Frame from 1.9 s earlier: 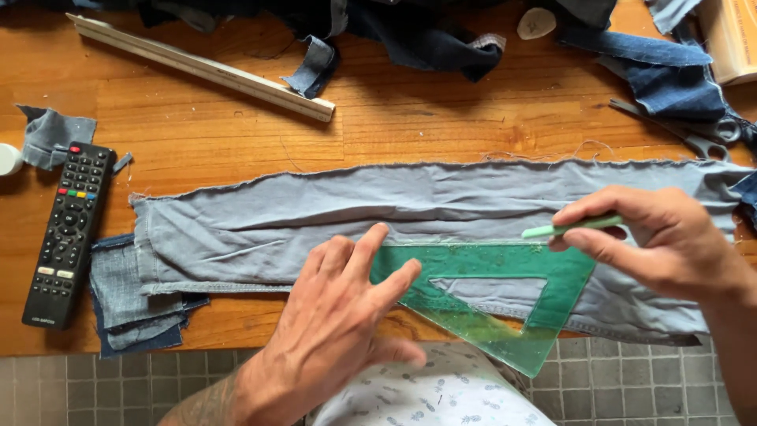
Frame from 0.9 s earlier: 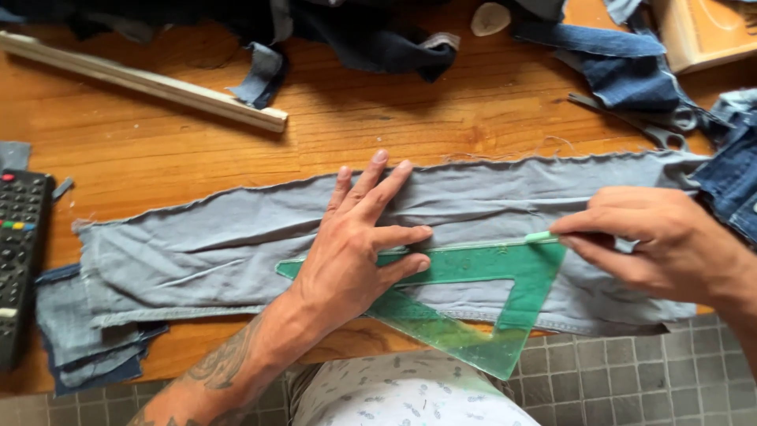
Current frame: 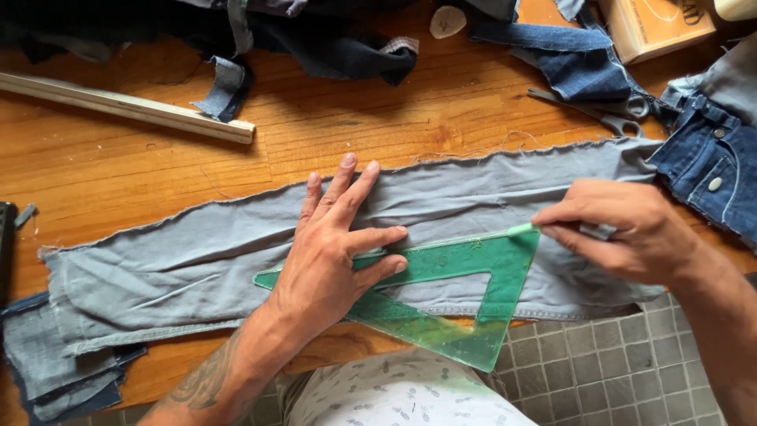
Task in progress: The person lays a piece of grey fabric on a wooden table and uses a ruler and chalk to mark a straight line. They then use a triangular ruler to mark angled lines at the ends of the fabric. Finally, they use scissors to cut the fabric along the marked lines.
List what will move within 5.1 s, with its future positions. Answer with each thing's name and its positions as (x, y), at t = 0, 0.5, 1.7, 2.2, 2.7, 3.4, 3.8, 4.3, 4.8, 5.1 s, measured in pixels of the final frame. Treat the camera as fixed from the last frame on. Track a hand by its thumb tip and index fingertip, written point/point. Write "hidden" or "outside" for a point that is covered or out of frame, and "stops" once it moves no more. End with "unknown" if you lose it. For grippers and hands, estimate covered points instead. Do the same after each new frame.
grey fabric strip: (402, 215) (402, 215) (402, 215) (421, 245) (395, 204) (363, 154) (352, 162) (342, 175) (354, 179) (364, 187)
green triangular ruler: (438, 290) (433, 306) (235, 88) (117, 156) stops
green chalk stick: (550, 226) (498, 109) (472, 100) stops
grey-handled scissors: (601, 115) hidden (604, 109) (606, 134) (589, 165) (503, 290) (454, 269) (473, 285) (496, 276) (517, 338)
left hand: (405, 262)/(405, 236) (431, 354)/(403, 246) (263, 116)/(215, 119) (112, 226)/(113, 223) unknown
right hand: (546, 235)/(532, 223) (503, 114)/(490, 104) (630, 134)/(625, 87) (632, 151)/(618, 122) (608, 198)/(600, 163) (500, 349)/(489, 287) (460, 315)/(455, 270) (479, 360)/(451, 305) (494, 347)/(472, 296) (515, 412)/(487, 349)

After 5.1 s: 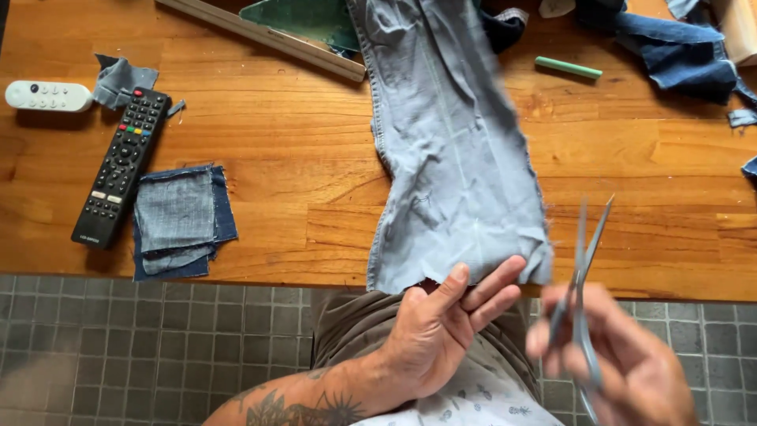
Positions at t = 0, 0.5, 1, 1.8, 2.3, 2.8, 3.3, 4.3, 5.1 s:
grey fabric strip: (447, 142) (453, 149) (450, 154) (449, 165) (448, 167) (447, 170) (449, 169) (449, 173) (446, 176)
grey-handled scissors: (577, 296) (528, 375) (517, 369) (510, 323) (509, 334) (495, 351) (506, 347) (512, 345) (505, 343)
left hand: (464, 270)/(464, 304) (487, 276)/(488, 302) (480, 281)/(479, 313) (481, 298)/(532, 308) (477, 303)/(519, 309) (497, 311)/(523, 308) (494, 305)/(523, 312) (489, 310)/(532, 310) (481, 326)/(518, 324)
right hand: (567, 353)/(544, 300) outside/(509, 397) outside/(500, 392) (529, 388)/(487, 341) (528, 402)/(486, 360) (507, 411)/(475, 368) (517, 413)/(486, 368) (526, 412)/(488, 366) (519, 408)/(485, 368)

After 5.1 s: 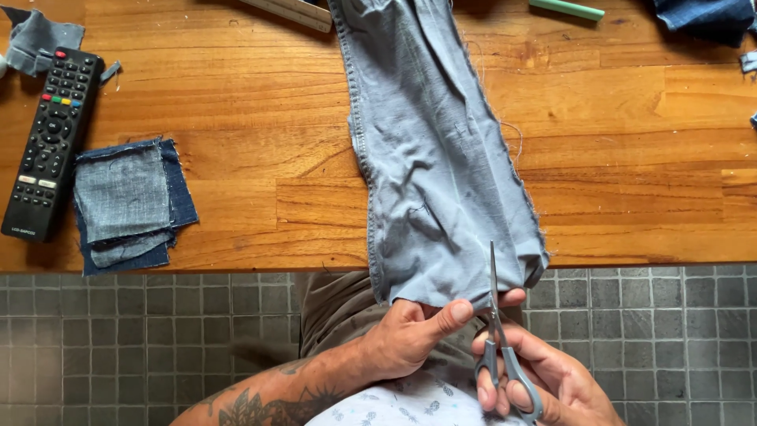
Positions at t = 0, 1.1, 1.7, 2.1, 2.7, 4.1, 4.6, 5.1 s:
grey-handled scissors: (496, 322) (491, 319) (494, 313) (493, 304) (490, 290) (484, 278) (484, 281) (489, 273)
left hand: (470, 308)/(509, 302) (460, 331)/(503, 302) (455, 329)/(489, 304) (451, 329)/(469, 317) (449, 327)/(458, 306) (436, 348)/(464, 313) (435, 358)/(467, 320) (436, 358)/(452, 332)
right hand: (512, 390)/(475, 347) (515, 382)/(471, 343) (515, 371)/(477, 335) (515, 361)/(478, 328) (516, 350)/(477, 317) (513, 335)/(469, 308) (516, 336)/(472, 308) (523, 328)/(474, 299)

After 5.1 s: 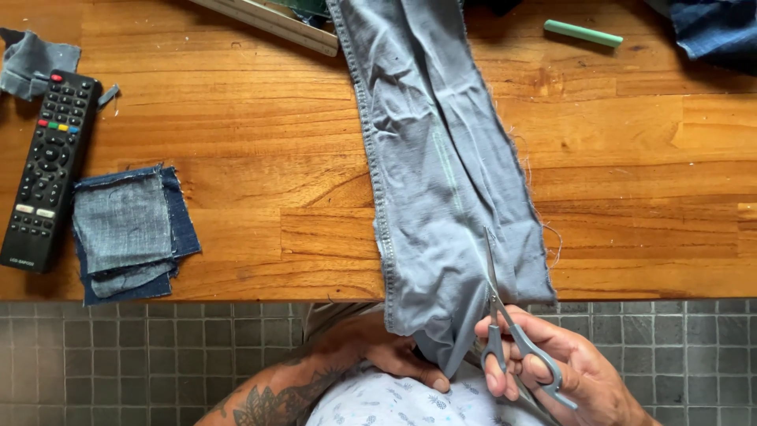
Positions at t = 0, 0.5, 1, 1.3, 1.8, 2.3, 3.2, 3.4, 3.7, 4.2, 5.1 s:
grey fabric strip: (444, 166) (445, 166) (445, 163) (446, 166) (448, 172) (458, 164) (465, 174) (464, 177) (468, 178) (466, 185) (465, 194)
grey-handled scissors: (496, 303) (498, 296) (496, 281) (495, 280) (497, 282) (516, 306) (500, 327) (499, 329) (498, 317) (498, 319) (496, 328)
left hand: (440, 387)/(456, 355) (442, 389)/(482, 347) (437, 388)/(479, 346) (440, 390)/(489, 347) (434, 391)/(475, 348) (439, 307)/(414, 230) (488, 287)/(476, 282) (485, 290)/(476, 283) (492, 293)/(479, 295) (485, 288)/(471, 280) (479, 314)/(464, 293)
right hand: (531, 366)/(480, 326) (531, 364)/(483, 326) (532, 342)/(482, 306) (523, 342)/(479, 309) (523, 352)/(480, 313) (538, 387)/(494, 338) (517, 404)/(481, 356) (519, 404)/(477, 357) (523, 398)/(477, 347) (519, 396)/(473, 344) (521, 412)/(472, 360)

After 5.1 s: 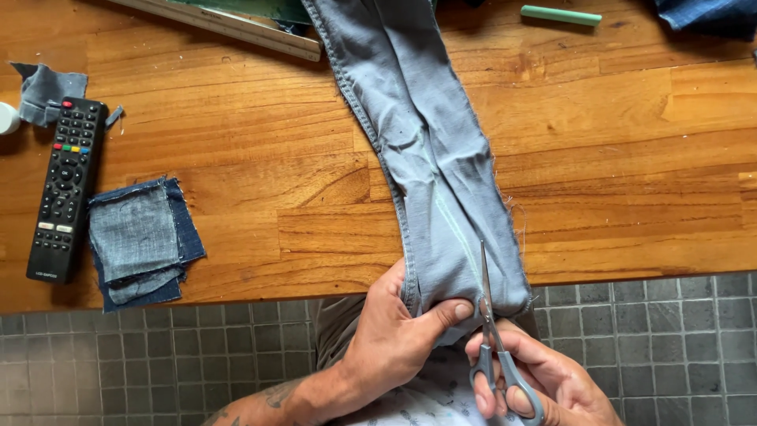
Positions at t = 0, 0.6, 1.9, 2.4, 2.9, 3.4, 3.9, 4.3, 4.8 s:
grey fabric strip: (447, 187) (444, 187) (439, 186) (443, 189) (440, 189) (438, 197) (439, 201) (442, 208) (446, 209)
grey-handled scissors: (487, 317) (487, 313) (477, 286) (476, 277) (469, 272) (461, 272) (458, 266) (451, 262) (456, 258)
left hand: (468, 304)/(454, 284) (463, 315)/(445, 301) (453, 330)/(435, 311) (450, 335)/(435, 312) (444, 343)/(435, 314) (435, 358)/(432, 332) (434, 366)/(425, 341) (429, 374)/(422, 348) (431, 379)/(417, 356)
right hand: (512, 397)/(467, 350) (518, 385)/(471, 345) (516, 354)/(469, 319) (510, 344)/(469, 310) (494, 333)/(460, 302) (483, 329)/(451, 298) (479, 320)/(448, 292) (470, 321)/(441, 290) (476, 317)/(445, 288)

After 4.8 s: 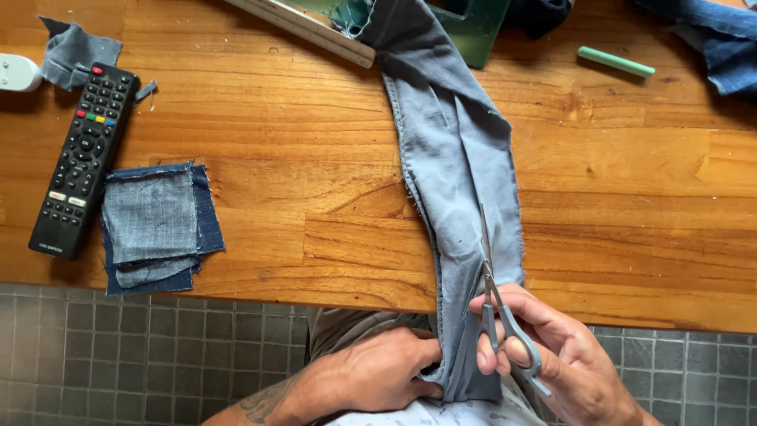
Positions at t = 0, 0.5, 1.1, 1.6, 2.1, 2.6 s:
grey fabric strip: (473, 227) (475, 230) (486, 200) (499, 199) (489, 202) (485, 206)
grey-handled scissors: (490, 282) (492, 268) (516, 291) (521, 287) (513, 284) (520, 274)
left hand: (439, 396)/(427, 371) (440, 399)/(427, 374) (457, 273)/(450, 207) (506, 263)/(517, 232) (495, 266)/(501, 251) (493, 274)/(499, 263)
right hand: (510, 346)/(471, 309) (515, 333)/(476, 293) (534, 371)/(498, 309) (544, 371)/(497, 313) (541, 360)/(493, 306) (550, 352)/(500, 303)

